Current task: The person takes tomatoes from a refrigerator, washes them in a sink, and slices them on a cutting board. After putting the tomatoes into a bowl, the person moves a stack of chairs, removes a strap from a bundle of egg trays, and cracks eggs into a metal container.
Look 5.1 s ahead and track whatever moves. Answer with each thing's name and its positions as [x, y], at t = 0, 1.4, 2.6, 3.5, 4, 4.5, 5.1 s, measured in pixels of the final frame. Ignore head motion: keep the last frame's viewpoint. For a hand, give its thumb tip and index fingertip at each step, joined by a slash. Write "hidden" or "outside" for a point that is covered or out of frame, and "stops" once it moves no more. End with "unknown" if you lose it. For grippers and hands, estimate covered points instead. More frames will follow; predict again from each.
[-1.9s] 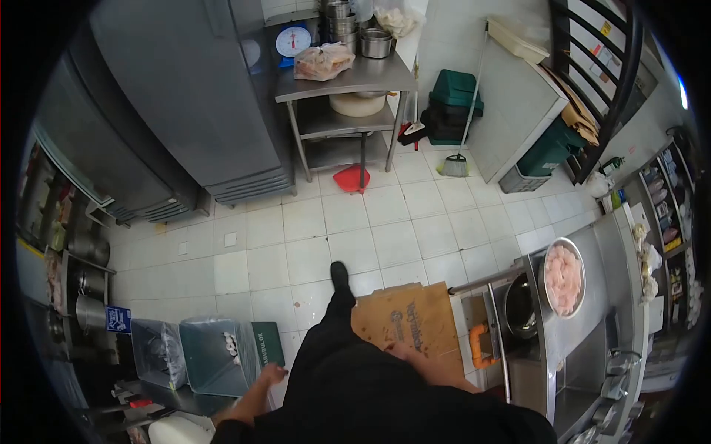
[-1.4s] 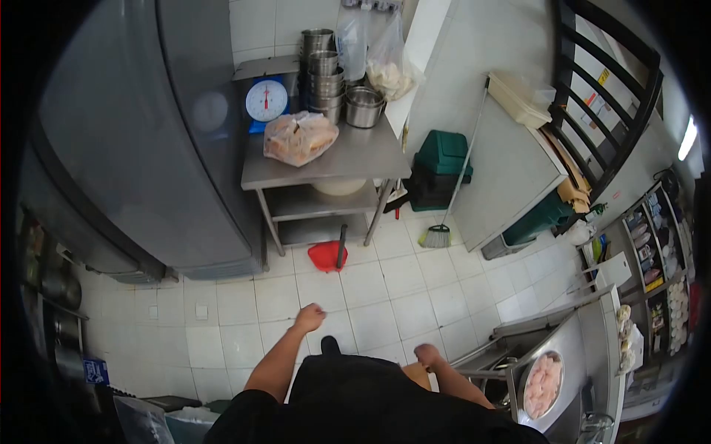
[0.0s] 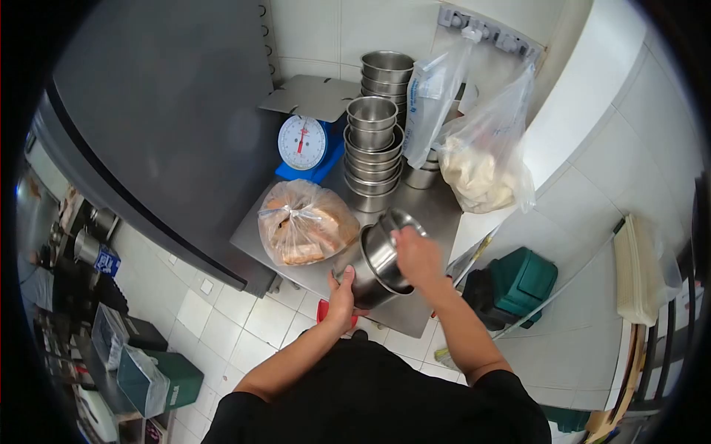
steel pot: [362, 280] outside hidden hidden hidden hidden hidden
black-handled knife: hidden [86, 408] [86, 408] hidden [83, 392] stops
left hand: [351, 262]/[336, 267] outside unknown
right hand: [393, 232]/[406, 238] outside unknown

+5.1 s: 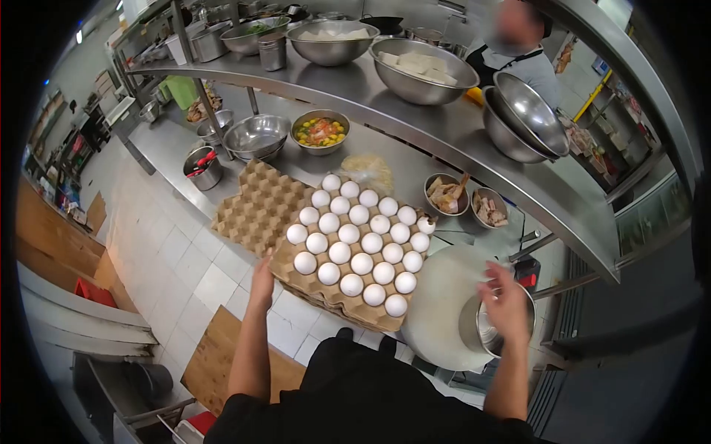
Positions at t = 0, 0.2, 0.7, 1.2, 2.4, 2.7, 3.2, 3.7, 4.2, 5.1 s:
white egg: [396, 305] [396, 305] [408, 302] [569, 309] [561, 313] hidden hidden hidden hidden hidden
white egg: [405, 282] [405, 282] [405, 282] [405, 282] [482, 326] [501, 344] [565, 295] [526, 307] hidden hidden
white egg: [412, 261] [412, 261] [412, 261] [412, 261] [412, 261] [412, 261] [421, 259] [467, 280] [514, 336] [533, 318]
white egg: [420, 242] [420, 242] [420, 242] [420, 242] [420, 242] [420, 242] [420, 242] [420, 242] [420, 242] [435, 237]
left hand: [270, 246]/[283, 249] [272, 230]/[292, 236] [290, 253]/[300, 251] [394, 290]/[402, 262] [491, 338]/[487, 319] [506, 352]/[509, 320] [422, 272]/[435, 250] [477, 293]/[478, 273] [519, 342]/[519, 311] [442, 248]/[445, 230]
right hand: [482, 284]/[489, 261] [424, 293]/[430, 278] [409, 317]/[413, 297] [586, 308]/[580, 301] [556, 307]/[576, 298] [527, 353]/[550, 320] [575, 284]/[569, 277] [527, 306]/[532, 298] [527, 351]/[552, 318] [538, 310]/[533, 302]

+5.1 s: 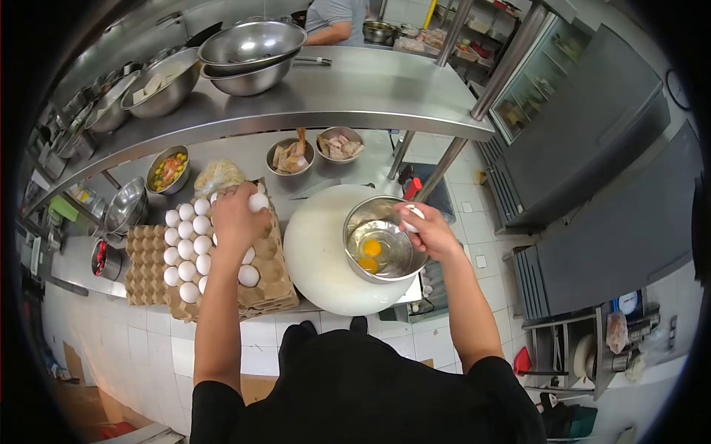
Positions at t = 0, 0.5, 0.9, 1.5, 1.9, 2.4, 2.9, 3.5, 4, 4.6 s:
white egg: [412, 219] [387, 217] hidden hidden hidden hidden hidden hidden hidden hidden
white egg: [258, 202] [322, 231] [351, 241] [449, 177] [412, 210] [474, 220] hidden hidden hidden hidden
white egg: [248, 275] [248, 275] [248, 275] [250, 276] [254, 261] [351, 278] [464, 185] [409, 215] [463, 222] hidden
white egg: [246, 254] [246, 254] [246, 254] [246, 254] [246, 254] [246, 254] [246, 254] [241, 248] [340, 261] [477, 179]
white egg: [241, 232] [241, 232] [241, 232] [241, 232] [241, 232] [241, 232] [241, 232] [241, 232] [241, 232] [257, 233]
left hand: [262, 208]/[254, 190] [323, 237]/[314, 220] [350, 246]/[342, 229] [251, 285]/[251, 259] [257, 270]/[250, 247] [353, 283]/[343, 261] [298, 253]/[280, 219] [239, 257]/[234, 239] [337, 268]/[332, 248] [264, 238]/[257, 212]
right hand: [404, 208]/[398, 203] [379, 222]/[382, 204] [460, 235]/[468, 204] [458, 161]/[452, 159] [402, 207]/[402, 207] [457, 221]/[477, 202] [463, 173]/[463, 165] [399, 205]/[396, 211] [448, 223]/[472, 200] [484, 172]/[487, 169]

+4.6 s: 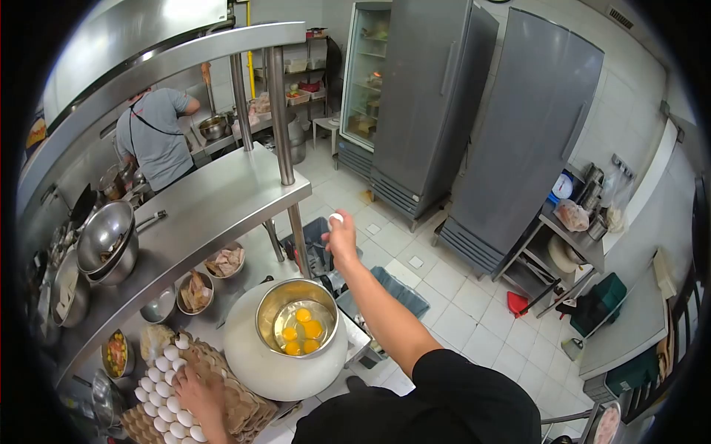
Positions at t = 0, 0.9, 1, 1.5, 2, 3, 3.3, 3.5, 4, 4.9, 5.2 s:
white egg: [336, 221] [296, 288] [288, 298] [335, 243] hidden hidden hidden hidden hidden hidden hidden
white egg: [198, 374] [216, 365] [233, 362] [263, 358] [293, 262] [282, 292] hidden hidden hidden hidden hidden
white egg: [178, 366] [178, 366] [178, 366] [178, 366] [178, 366] [232, 347] [280, 335] [282, 303] [317, 250] hidden hidden
white egg: [171, 352] [171, 352] [171, 352] [171, 352] [171, 352] [171, 352] [171, 352] [171, 352] [171, 351] [282, 336] [295, 265]
left hand: [206, 376]/[188, 360] [221, 370]/[207, 357] [238, 368]/[225, 355] [265, 360]/[253, 349] [235, 350]/[205, 336] [237, 351]/[223, 343] [283, 339]/[273, 328] [274, 331]/[258, 317] [173, 359]/[167, 343] [281, 335]/[265, 320] [242, 329]/[211, 313]
right hand: [332, 214]/[337, 207] [284, 298]/[286, 290] [278, 308]/[281, 298] [313, 252]/[321, 232] [289, 254]/[283, 250] [271, 299]/[269, 275] [313, 302]/[303, 265] [279, 309]/[267, 287] [312, 233]/[306, 233] [324, 277]/[318, 255] [292, 265]/[286, 253]

